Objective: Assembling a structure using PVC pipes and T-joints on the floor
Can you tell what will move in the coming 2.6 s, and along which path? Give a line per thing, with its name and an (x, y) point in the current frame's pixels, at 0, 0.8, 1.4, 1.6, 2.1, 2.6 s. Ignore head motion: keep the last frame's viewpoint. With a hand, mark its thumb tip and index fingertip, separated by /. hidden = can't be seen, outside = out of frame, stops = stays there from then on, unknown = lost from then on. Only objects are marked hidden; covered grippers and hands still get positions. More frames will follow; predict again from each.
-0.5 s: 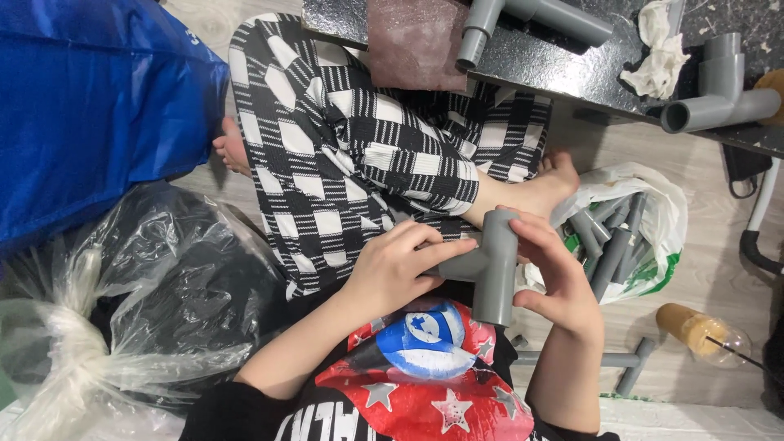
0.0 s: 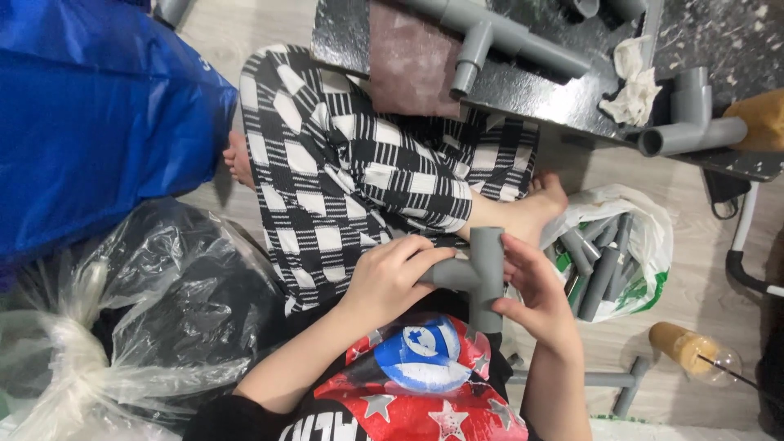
grey PVC T-joint with pipe: (483, 278) (438, 264) (423, 258) (414, 256) (416, 239) (412, 229)
metal ruler: (653, 22) (653, 22) outside outside outside outside
crumpled white tissue: (632, 88) (632, 88) (632, 88) (632, 88) (726, 32) outside
left hand: (433, 280)/(451, 245) (438, 309)/(431, 221) (425, 309)/(409, 208) (418, 308)/(398, 205) (419, 302)/(393, 183) (425, 296)/(380, 178)
right hand: (489, 308)/(508, 235) (442, 284)/(446, 246) (657, 20)/(667, 16) (660, 24)/(666, 12) outside outside

